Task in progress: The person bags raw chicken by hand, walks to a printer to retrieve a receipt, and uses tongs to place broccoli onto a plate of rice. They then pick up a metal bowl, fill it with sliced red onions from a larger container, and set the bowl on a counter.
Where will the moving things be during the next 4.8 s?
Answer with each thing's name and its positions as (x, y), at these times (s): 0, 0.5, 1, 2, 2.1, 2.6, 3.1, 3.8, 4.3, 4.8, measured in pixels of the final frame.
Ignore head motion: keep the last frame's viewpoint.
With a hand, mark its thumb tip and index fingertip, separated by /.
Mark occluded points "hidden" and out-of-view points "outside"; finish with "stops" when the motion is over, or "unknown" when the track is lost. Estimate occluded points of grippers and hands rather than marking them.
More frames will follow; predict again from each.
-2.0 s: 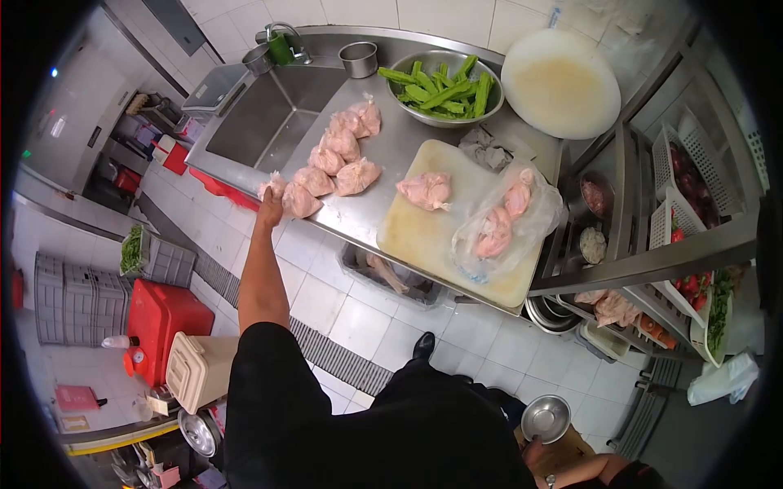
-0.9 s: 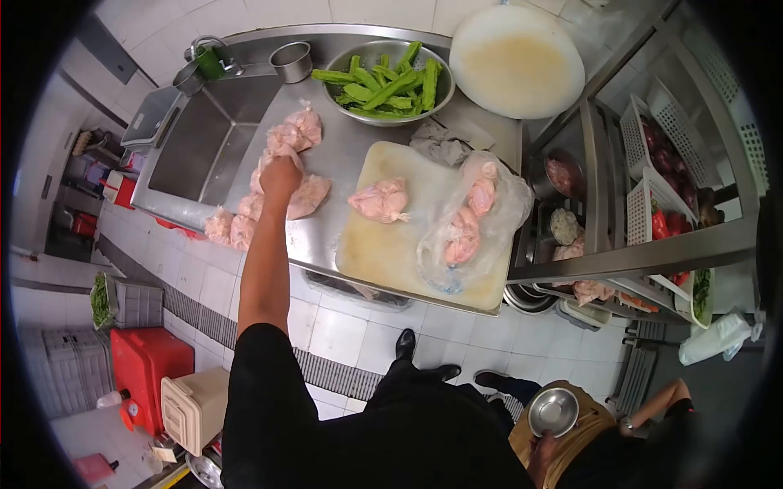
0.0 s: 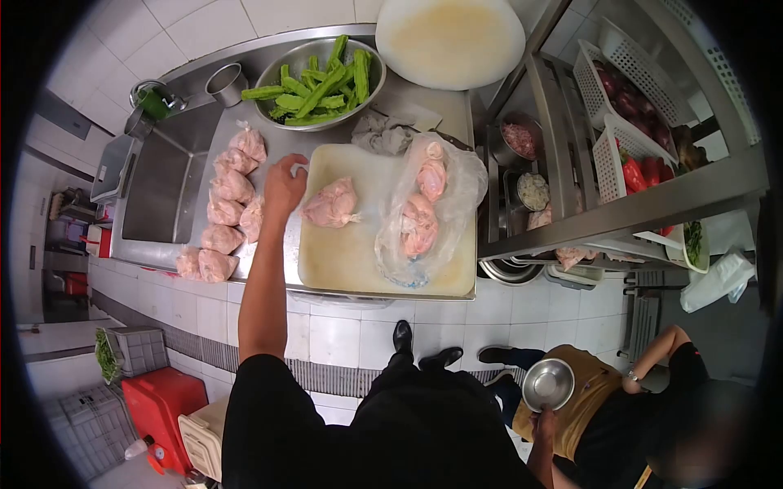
small steel bowl: (548, 385) (542, 385) (534, 389) (534, 381) (533, 381) (531, 380) (533, 374) (536, 369) (536, 374) (543, 379)
left hand: (298, 169)/(302, 162) (418, 248)/(429, 231) (447, 202)/(446, 179) (427, 215)/(423, 199) (434, 235)/(433, 219) (418, 296)/(418, 285) (261, 268)/(242, 258) (205, 263)/(195, 249) (241, 223)/(238, 212) (246, 166)/(243, 163)
right hand: (545, 403)/(542, 403) (539, 403)/(534, 405) (532, 407)/(528, 406) (531, 399)/(527, 397) (529, 399)/(525, 397) (530, 396)/(526, 397) (532, 390)/(529, 390) (537, 386)/(535, 390) (537, 391)/(534, 392) (545, 397)/(542, 399)

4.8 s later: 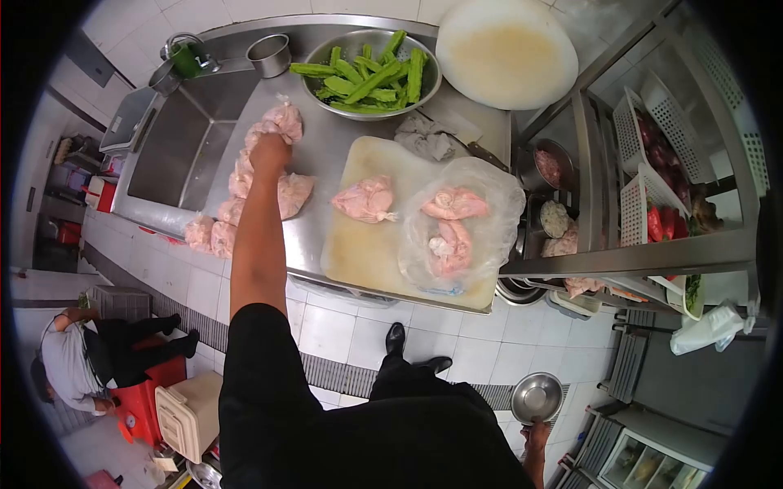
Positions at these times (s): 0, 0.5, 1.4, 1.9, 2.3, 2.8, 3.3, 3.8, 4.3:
small steel bowl: (537, 399) (539, 400) (532, 402) (537, 350) (492, 360) (432, 444) (541, 470) (568, 450) (560, 487)
left hand: (281, 141)/(278, 138) (335, 150)/(336, 148) (467, 246)/(466, 230) (511, 295)/(498, 269) (483, 376)/(467, 359) (444, 456)/(435, 451) (551, 473)/(549, 468) (575, 449)/(571, 447) (569, 482)/(565, 481)
right hand: (537, 416)/(533, 418) (538, 417)/(534, 419) (529, 418)/(525, 418) (538, 365)/(533, 366) (511, 350)/(508, 349) (461, 347)/(446, 319) (436, 361)/(424, 341) (476, 468)/(472, 463) (497, 486)/(493, 482)

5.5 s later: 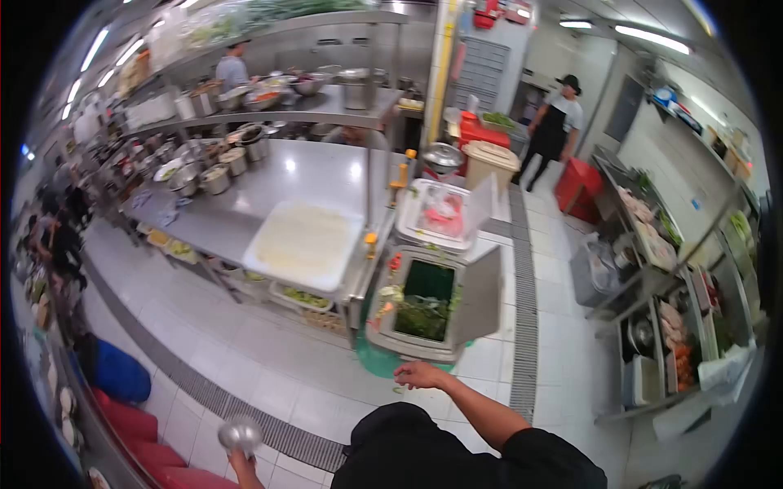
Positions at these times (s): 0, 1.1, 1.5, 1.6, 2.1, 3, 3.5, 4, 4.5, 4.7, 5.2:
small steel bowl: (240, 435) (193, 297) (209, 220) (214, 211) (217, 207) (219, 217) (223, 218) (250, 188) (266, 168) (268, 161) (275, 167)
bunch of red onion slices: hidden hidden hidden hidden (299, 80) (297, 67) (300, 56) (260, 107) (269, 113) (268, 127) (268, 167)
left hand: (233, 438)/(234, 435) (187, 306)/(192, 306) (197, 226)/(201, 224) (200, 217)/(206, 215) (204, 210)/(211, 209) (205, 219)/(212, 217) (209, 220)/(216, 219) (233, 190)/(245, 189) (249, 170)/(266, 165) (252, 163)/(269, 158) (259, 167)/(274, 163)
right hand: (395, 379)/(394, 375) (302, 77)/(302, 75) (297, 74)/(304, 71) (297, 79)/(303, 76) (294, 80)/(304, 76) (299, 63)/(299, 59) (299, 57)/(304, 53) (260, 105)/(266, 102) (270, 111)/(275, 108) (269, 128)/(272, 123) (272, 160)/(277, 158)

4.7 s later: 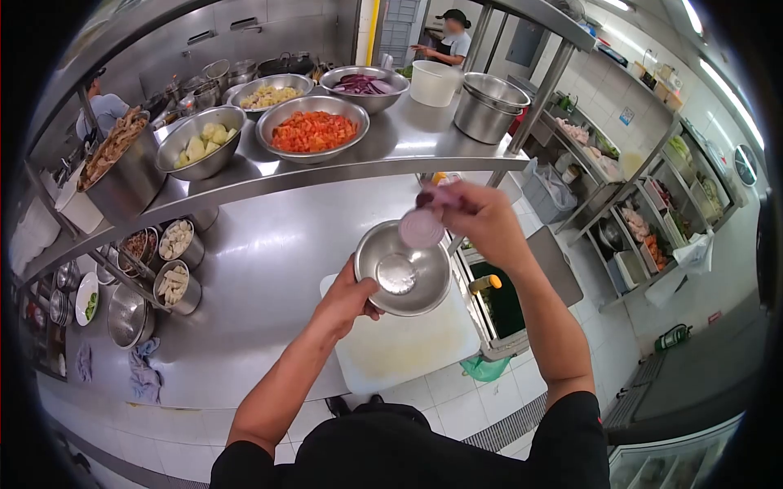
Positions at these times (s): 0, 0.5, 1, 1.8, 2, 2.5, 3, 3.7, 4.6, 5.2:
small steel bowl: (403, 268) (419, 274) (429, 292) (375, 317) (374, 320) (373, 322) (375, 323) (377, 323) (346, 309) (319, 313)
bunch of red onion slices: (427, 218) (425, 285) (431, 304) (378, 327) (377, 330) (376, 333) (378, 334) (379, 334) (347, 319) (324, 323)
single red onion slice: hidden hidden hidden hidden hidden hidden hidden hidden (399, 69) (395, 50)
left hand: (376, 288)/(375, 255) (400, 289)/(404, 265) (408, 307)/(412, 285) (355, 335)/(358, 318) (355, 336)/(357, 319) (353, 340)/(355, 322) (355, 339)/(357, 322) (357, 339)/(359, 321) (332, 337)/(319, 307) (307, 343)/(293, 318)
right hand: (443, 223)/(436, 208) (441, 273)/(434, 261) (467, 273)/(463, 257) (587, 189)/(617, 174) (589, 190)/(620, 176) (594, 202)/(627, 194) (596, 194)/(629, 182) (605, 210)/(622, 204) (406, 93)/(407, 86) (407, 60)/(405, 47)

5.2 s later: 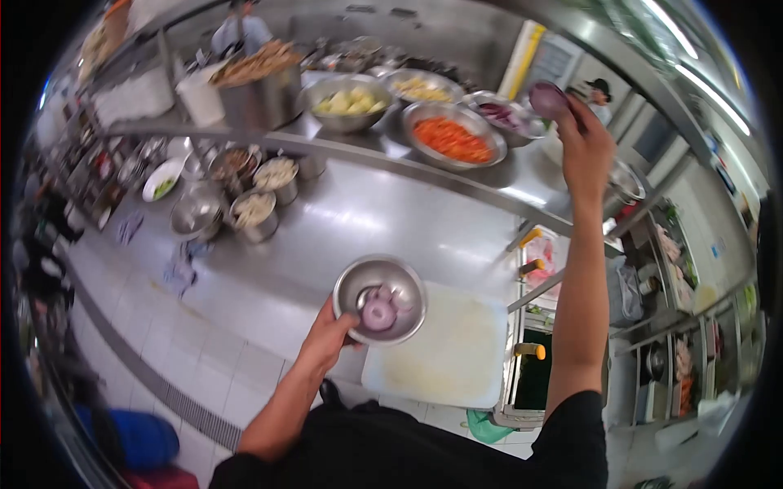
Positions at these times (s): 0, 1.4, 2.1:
small steel bowl: (379, 300) (166, 208) (167, 203)
bunch of red onion slices: (379, 311) (165, 211) (165, 209)
single red onion slice: (548, 100) (198, 307) (172, 204)
white plate with rice and broccoli: (161, 181) (161, 181) (169, 162)
left hand: (356, 319)/(355, 291) (139, 234)/(144, 235) (162, 179)/(166, 178)
right hand: (555, 114)/(556, 102) (195, 307)/(202, 304) (170, 211)/(175, 217)

